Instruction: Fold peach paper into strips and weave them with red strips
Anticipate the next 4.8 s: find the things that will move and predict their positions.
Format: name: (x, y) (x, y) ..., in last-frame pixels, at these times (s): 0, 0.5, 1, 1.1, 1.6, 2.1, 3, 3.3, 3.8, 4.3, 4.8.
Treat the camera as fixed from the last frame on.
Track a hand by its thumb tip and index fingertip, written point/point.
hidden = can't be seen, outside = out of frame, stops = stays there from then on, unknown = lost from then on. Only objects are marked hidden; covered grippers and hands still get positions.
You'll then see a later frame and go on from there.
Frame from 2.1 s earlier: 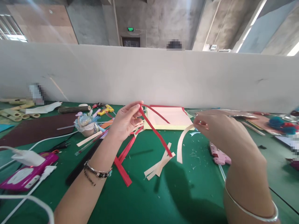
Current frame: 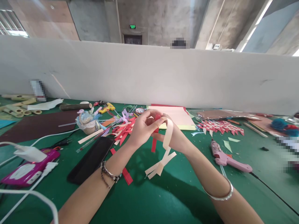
folded red paper strip: (156, 134) (160, 119) (162, 127) (163, 126) (162, 121) (163, 121) (159, 121) (162, 124) (162, 118) (159, 118) (158, 118)
curled peach paper strip: (168, 133) (157, 131) (158, 131) (157, 129) (149, 135) (152, 130) (139, 131) (139, 132) (138, 130) (131, 129) (131, 129)
folded peach paper strip: (164, 159) (164, 159) (164, 159) (164, 159) (164, 159) (164, 159) (164, 159) (163, 158) (166, 148) (170, 133) (169, 130)
left hand: (164, 120)/(162, 117) (161, 123)/(164, 113) (160, 118)/(162, 115) (158, 117)/(161, 115) (160, 115)/(165, 123) (160, 120)/(161, 127) (146, 117)/(146, 119) (145, 117)/(146, 119) (144, 114)/(145, 116) (137, 112)/(138, 112) (138, 113)/(139, 113)
right hand: (153, 134)/(153, 119) (159, 128)/(154, 120) (163, 120)/(159, 129) (163, 120)/(160, 130) (161, 123)/(163, 134) (164, 122)/(166, 133) (173, 146)/(168, 139) (164, 146)/(165, 142) (170, 133)/(169, 133) (185, 122)/(185, 122) (183, 123)/(185, 125)

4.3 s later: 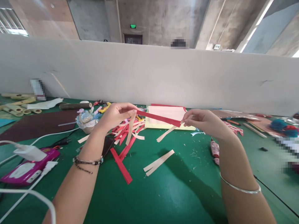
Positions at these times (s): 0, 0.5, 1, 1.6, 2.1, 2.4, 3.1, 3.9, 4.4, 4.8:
folded red paper strip: (158, 118) (157, 118) (158, 120) (169, 132) (175, 134) (166, 127) (163, 125) (161, 126) (161, 125) (163, 128)
curled peach paper strip: (131, 128) (130, 129) (132, 129) (141, 140) (148, 140) (153, 140) (154, 140) (152, 141) (154, 136) (154, 145)
folded peach paper strip: (168, 132) (168, 130) (165, 130) (153, 134) (155, 132) (153, 132) (151, 132) (150, 135) (153, 134) (153, 142)
left hand: (136, 112)/(137, 112) (138, 112)/(139, 113) (139, 114)/(141, 114) (155, 123)/(156, 124) (158, 124)/(159, 126) (159, 125)/(161, 126) (158, 123)/(161, 118) (157, 125)/(161, 123) (157, 126)/(161, 125) (159, 127)/(159, 129)
right hand: (184, 122)/(185, 122) (182, 123)/(185, 125) (180, 123)/(181, 125) (172, 127)/(168, 130) (167, 123)/(165, 123) (165, 122)/(165, 125) (164, 121)/(159, 125) (162, 124)/(158, 130) (162, 125)/(160, 131) (160, 127)/(160, 134)

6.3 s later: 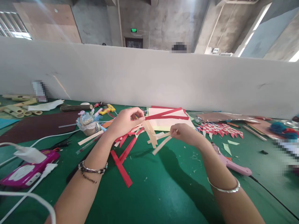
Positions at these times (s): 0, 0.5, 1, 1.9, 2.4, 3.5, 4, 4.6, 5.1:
folded red paper strip: (164, 116) (160, 118) (163, 124) (162, 128) (161, 130) (170, 131) stops
curled peach paper strip: (149, 133) (144, 136) (147, 138) (152, 142) (152, 144) (156, 147) (156, 145) (154, 147) (154, 149)
folded peach paper strip: (152, 132) (147, 134) (150, 136) (155, 140) (155, 141) (158, 141) (158, 140) (156, 144) (156, 146)
folded peach paper strip: (162, 141) (169, 129) (165, 131) (170, 139) (163, 137) (163, 139) (161, 139) (160, 141) (160, 142)
left hand: (145, 118)/(142, 120) (142, 118)/(139, 120) (146, 123)/(144, 126) (153, 127)/(152, 131) (154, 128)/(154, 132) (159, 130)/(160, 133) (158, 128)/(159, 132) (159, 130)/(161, 133) (159, 129)/(163, 128)
right hand: (175, 134)/(173, 138) (185, 124)/(186, 128) (182, 126)/(178, 129) (172, 127)/(167, 130) (169, 128)/(166, 132) (166, 130)/(161, 132) (165, 129)/(163, 132) stops

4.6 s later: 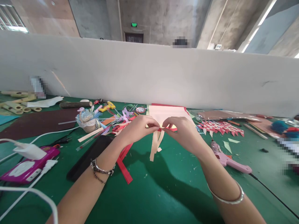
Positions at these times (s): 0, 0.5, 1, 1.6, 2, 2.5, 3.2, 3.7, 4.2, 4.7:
folded red paper strip: (170, 129) (170, 129) (165, 126) (168, 126) (172, 128) (173, 128) (169, 116) (159, 91) (157, 107) (163, 127)
curled peach paper strip: (154, 145) (154, 147) (152, 144) (151, 142) (153, 144) (154, 144) (159, 138) (155, 123) (159, 140) (171, 161)
folded peach paper strip: (156, 142) (156, 144) (156, 142) (155, 140) (156, 141) (158, 140) (161, 134) (157, 120) (162, 135) (171, 157)
folded peach paper strip: (160, 138) (160, 140) (159, 138) (159, 137) (160, 138) (162, 139) (164, 131) (158, 117) (162, 131) (166, 147)
left hand: (160, 127)/(161, 131) (159, 127)/(163, 126) (159, 125)/(165, 120) (159, 125)/(163, 124) (160, 126)/(161, 130) (161, 128)/(159, 131) (157, 122)/(153, 129) (145, 108)/(145, 115) (148, 117)/(145, 126) (157, 139)/(155, 148)
right hand: (165, 128)/(163, 129) (165, 127)/(163, 131) (168, 125)/(166, 129) (169, 125)/(166, 128) (165, 126)/(164, 129) (165, 125)/(164, 129) (170, 118)/(167, 120) (162, 128)/(163, 133) (176, 133)/(174, 125) (160, 151)/(161, 154)

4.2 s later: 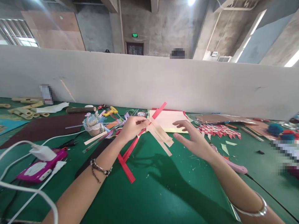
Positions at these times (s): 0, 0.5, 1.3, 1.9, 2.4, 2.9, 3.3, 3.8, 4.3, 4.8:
folded red paper strip: (158, 112) (163, 130) (154, 153) (155, 154) (155, 154) stops
curled peach paper strip: (160, 141) (170, 160) (165, 173) (165, 172) (164, 172) (173, 172) (173, 172) (167, 173) stops
folded peach paper strip: (162, 136) (171, 156) (166, 169) (165, 168) (163, 169) hidden hidden hidden hidden hidden
folded peach paper strip: (163, 133) (166, 147) (167, 164) (170, 164) stops
left hand: (150, 121)/(147, 129) (158, 140)/(157, 149) (154, 193)/(159, 173) (150, 200)/(160, 175) stops
right hand: (174, 135)/(173, 128) (160, 151)/(162, 154) (167, 169)/(162, 164) (166, 174)/(163, 172) (165, 174)/(162, 171) (161, 176)/(155, 174) (162, 177)/(155, 173) (164, 174)/(158, 163) (168, 178)/(160, 173) (164, 167)/(161, 164)

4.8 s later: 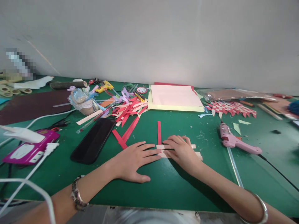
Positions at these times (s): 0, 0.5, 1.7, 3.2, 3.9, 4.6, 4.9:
folded peach paper strip: hidden (169, 152) (168, 152) (174, 153) (171, 153) (172, 153) (175, 153)
left hand: (151, 182)/(163, 158) (150, 180)/(163, 158) (150, 183)/(161, 159) (150, 184)/(163, 158) (151, 185)/(164, 159) (151, 187)/(164, 160) (151, 188)/(164, 160)
right hand: (167, 148)/(163, 145) (165, 144)/(166, 149) (166, 146)/(170, 151) (185, 146)/(182, 145) (177, 154)/(178, 156) (179, 150)/(180, 154) (188, 150)/(190, 153)

